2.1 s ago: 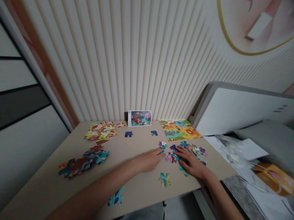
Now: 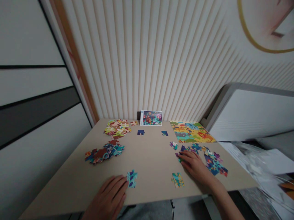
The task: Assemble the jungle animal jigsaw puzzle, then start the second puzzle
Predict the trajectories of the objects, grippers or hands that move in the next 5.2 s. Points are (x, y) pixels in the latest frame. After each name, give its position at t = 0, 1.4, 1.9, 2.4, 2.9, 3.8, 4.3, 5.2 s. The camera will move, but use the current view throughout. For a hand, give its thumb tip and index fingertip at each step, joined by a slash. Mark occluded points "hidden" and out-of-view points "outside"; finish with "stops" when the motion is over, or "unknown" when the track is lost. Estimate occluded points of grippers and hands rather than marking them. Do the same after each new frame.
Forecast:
yellow-green corner piece: (177, 180) (177, 180) (177, 180) (176, 174) stops
green and navy edge piece: (180, 157) (180, 157) (180, 157) (179, 159) (171, 164) stops
left hand: (122, 195)/(130, 184) (136, 142)/(138, 139) (137, 183)/(141, 172) (186, 206)/(180, 182) (184, 205)/(178, 181) (183, 203)/(177, 180) (183, 202)/(178, 179) (181, 200)/(176, 178)
right hand: (183, 162)/(177, 155) (166, 143)/(162, 140) (179, 162)/(174, 154) (180, 164)/(177, 153) (174, 168)/(169, 163) (173, 166)/(167, 162) (179, 179)/(173, 172) (193, 179)/(188, 171)

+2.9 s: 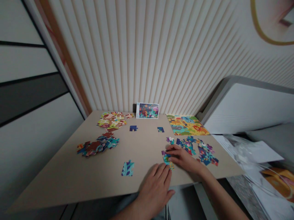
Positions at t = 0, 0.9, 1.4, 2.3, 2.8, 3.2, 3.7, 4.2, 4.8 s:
purple-pink edge piece: hidden hidden hidden hidden hidden (214, 155) (213, 146) (204, 140) (163, 145)
left hand: (177, 192)/(172, 171) (176, 190)/(172, 170) (176, 189)/(172, 169) (174, 188)/(171, 168) (170, 186)/(168, 170) (169, 186)/(167, 170) (170, 186)/(167, 170) (172, 186)/(169, 170) (174, 187)/(169, 170)
right hand: (169, 159)/(164, 155) (168, 157)/(163, 153) (173, 169)/(168, 163) (187, 169)/(182, 162) (190, 172)/(185, 166) (213, 154)/(212, 153) (211, 146)/(213, 146) (206, 139)/(204, 137) (166, 138)/(163, 137)

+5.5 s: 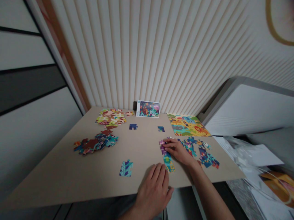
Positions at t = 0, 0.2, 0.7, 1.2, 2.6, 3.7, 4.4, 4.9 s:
left hand: (173, 189)/(168, 171) (173, 188)/(168, 171) (173, 188)/(169, 172) (173, 187)/(169, 171) (169, 186)/(168, 173) (121, 174)/(128, 164) (120, 175)/(123, 157) (121, 173)/(125, 157)
right hand: (165, 148)/(162, 147) (165, 148)/(162, 148) (166, 150)/(163, 149) (167, 157)/(163, 152) (171, 155)/(167, 154) (171, 156)/(168, 155) (201, 161)/(200, 158) (198, 151)/(204, 151)

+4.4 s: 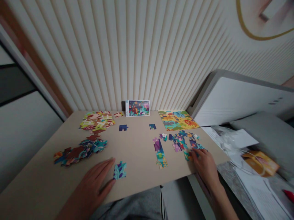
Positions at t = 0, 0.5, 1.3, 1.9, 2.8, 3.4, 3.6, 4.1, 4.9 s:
dark blue-violet edge piece: hidden (192, 142) (135, 136) (122, 134) stops
navy piece with red figure: (201, 147) (201, 147) (201, 147) (201, 147) (201, 147) (206, 153) (206, 151) (208, 140) (117, 142)
left hand: (112, 180)/(114, 161) (113, 178)/(116, 161) (115, 142)/(122, 139) (114, 137)/(123, 132) (113, 137)/(123, 132) (112, 138)/(121, 132) (112, 138)/(121, 132) (112, 138)/(122, 132) (115, 137)/(124, 132)
right hand: (192, 152)/(191, 150) (189, 143)/(194, 142) (134, 140)/(138, 138) (117, 137)/(126, 135) (178, 157)/(175, 155) (205, 154)/(206, 151) (206, 152)/(207, 150) (211, 143)/(213, 142) (125, 143)/(128, 142)

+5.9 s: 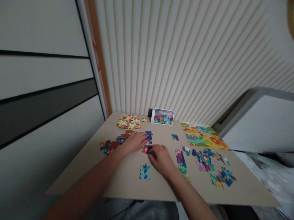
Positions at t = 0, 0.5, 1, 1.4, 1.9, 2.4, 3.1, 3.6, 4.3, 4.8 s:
right hand: (150, 156)/(149, 154) (149, 152)/(151, 147) (146, 152)/(148, 150) (147, 152)/(147, 150) (150, 152)/(148, 149) (151, 152)/(149, 149) (152, 152)/(149, 150) (150, 155)/(148, 154) (152, 156)/(149, 155) (202, 172)/(198, 168)

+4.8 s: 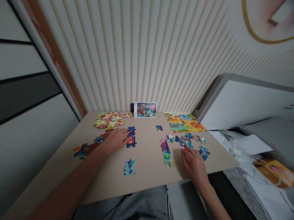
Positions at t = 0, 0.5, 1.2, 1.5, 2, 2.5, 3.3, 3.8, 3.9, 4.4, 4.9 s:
red and teal edge piece: hidden (193, 149) (200, 143) (168, 145) (131, 154) stops
left hand: (129, 138)/(131, 134) (128, 138)/(131, 133) (129, 138)/(131, 133) (129, 137)/(132, 133) (129, 138)/(132, 133) (133, 143)/(131, 133) (132, 145)/(132, 133) stops
right hand: (183, 154)/(180, 151) (189, 147)/(192, 145) (202, 143)/(205, 138) (174, 145)/(175, 144) (132, 151)/(136, 152) (134, 152)/(134, 147) (133, 160)/(134, 156) (134, 170)/(135, 160) (134, 169)/(135, 157) (135, 169)/(129, 161) (133, 171)/(129, 160)

